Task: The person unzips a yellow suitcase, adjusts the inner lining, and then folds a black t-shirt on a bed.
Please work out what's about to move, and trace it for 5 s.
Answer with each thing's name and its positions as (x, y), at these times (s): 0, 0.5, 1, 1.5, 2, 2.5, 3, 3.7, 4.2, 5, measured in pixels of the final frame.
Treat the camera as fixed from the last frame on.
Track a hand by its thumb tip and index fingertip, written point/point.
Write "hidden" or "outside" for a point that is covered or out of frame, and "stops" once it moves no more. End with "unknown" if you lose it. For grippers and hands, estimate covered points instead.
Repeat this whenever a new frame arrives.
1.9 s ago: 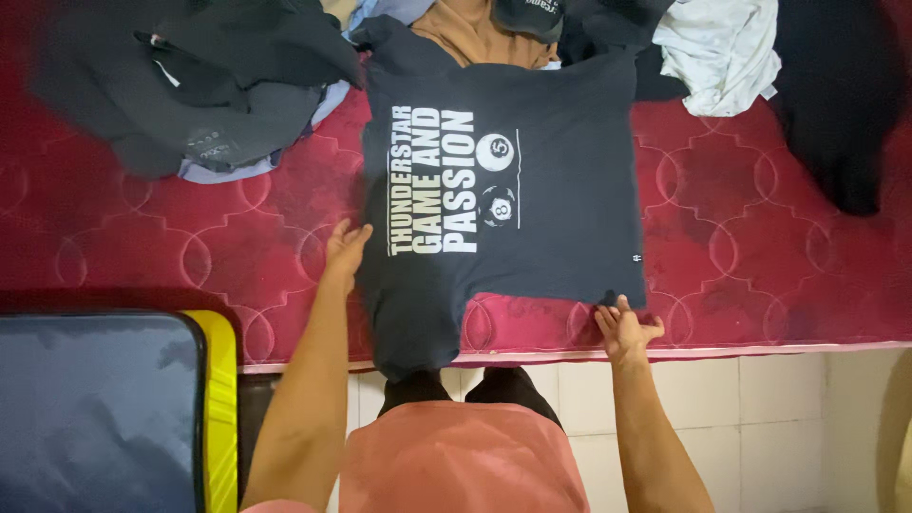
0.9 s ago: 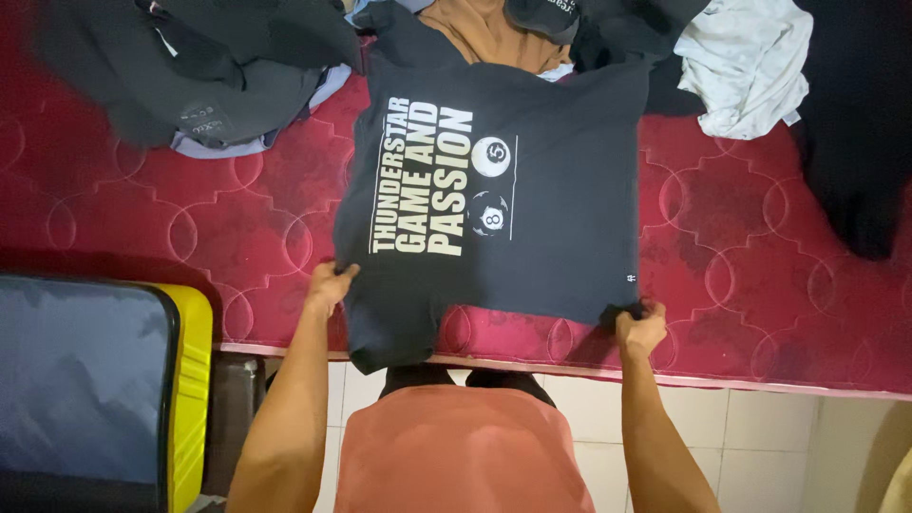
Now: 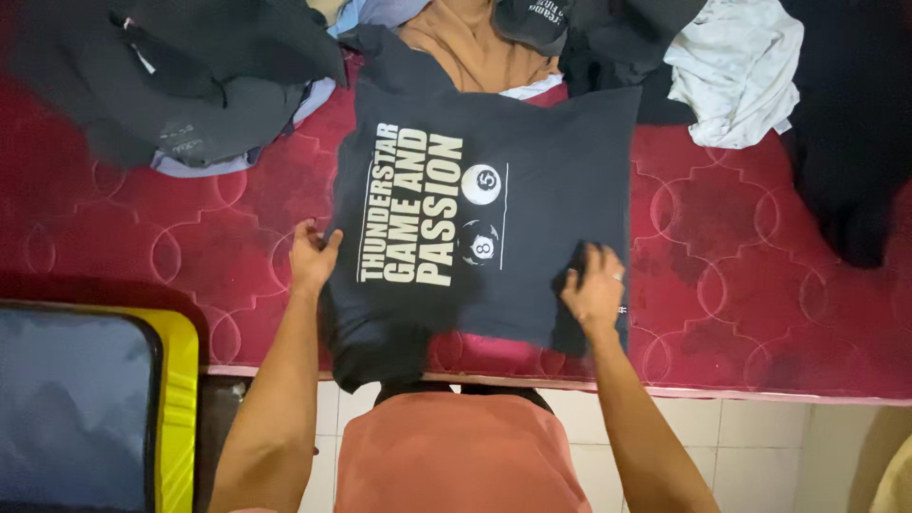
black t-shirt with white print: (482, 217) (476, 244) (478, 267) (480, 262) (480, 264) (479, 257) (484, 256) (480, 253) (478, 240) (487, 223)
left hand: (340, 233)/(314, 224) (324, 242)/(309, 232) (429, 218)/(438, 190) (448, 157)/(464, 128) (442, 149)/(441, 131) (455, 228)/(449, 196) (364, 172)/(336, 155) (344, 214)/(321, 208) (327, 258)/(312, 263) (350, 306)/(334, 315)
right hand: (573, 273)/(592, 244) (491, 288)/(490, 257) (495, 238)/(499, 206) (624, 169)/(655, 162) (644, 165)/(649, 165) (477, 239)/(485, 211) (616, 217)/(649, 211) (616, 243)/(633, 252) (617, 301)/(636, 302) (615, 330)/(641, 336)

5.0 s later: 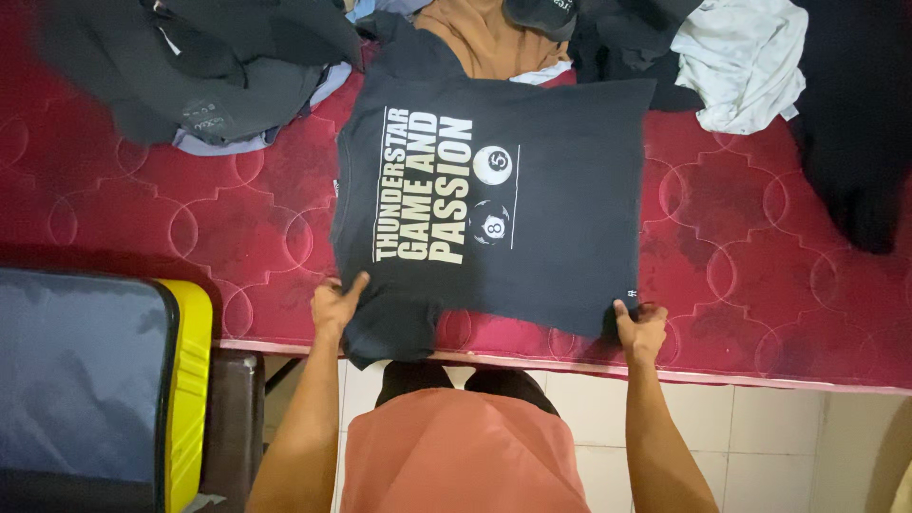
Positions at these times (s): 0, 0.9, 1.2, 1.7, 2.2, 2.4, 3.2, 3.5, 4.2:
black t-shirt with white print: (492, 197) (499, 206) (491, 201) (484, 192) (487, 188) (495, 182) (494, 216) (496, 213) (495, 205)
left hand: (357, 279)/(341, 288) (352, 311)/(354, 324) (335, 255)/(330, 276) (338, 213)/(345, 220) (322, 216)/(322, 212) (339, 250)/(321, 245) (358, 296)/(338, 293) (366, 254)/(339, 223) (357, 218)/(355, 199)
right hand: (618, 305)/(645, 311) (642, 329)/(657, 327) (653, 295)/(644, 290) (639, 250)/(634, 248) (632, 254)/(642, 249) (630, 276)/(650, 283) (633, 298)/(670, 294) (531, 247)/(545, 244) (421, 264)/(431, 236)

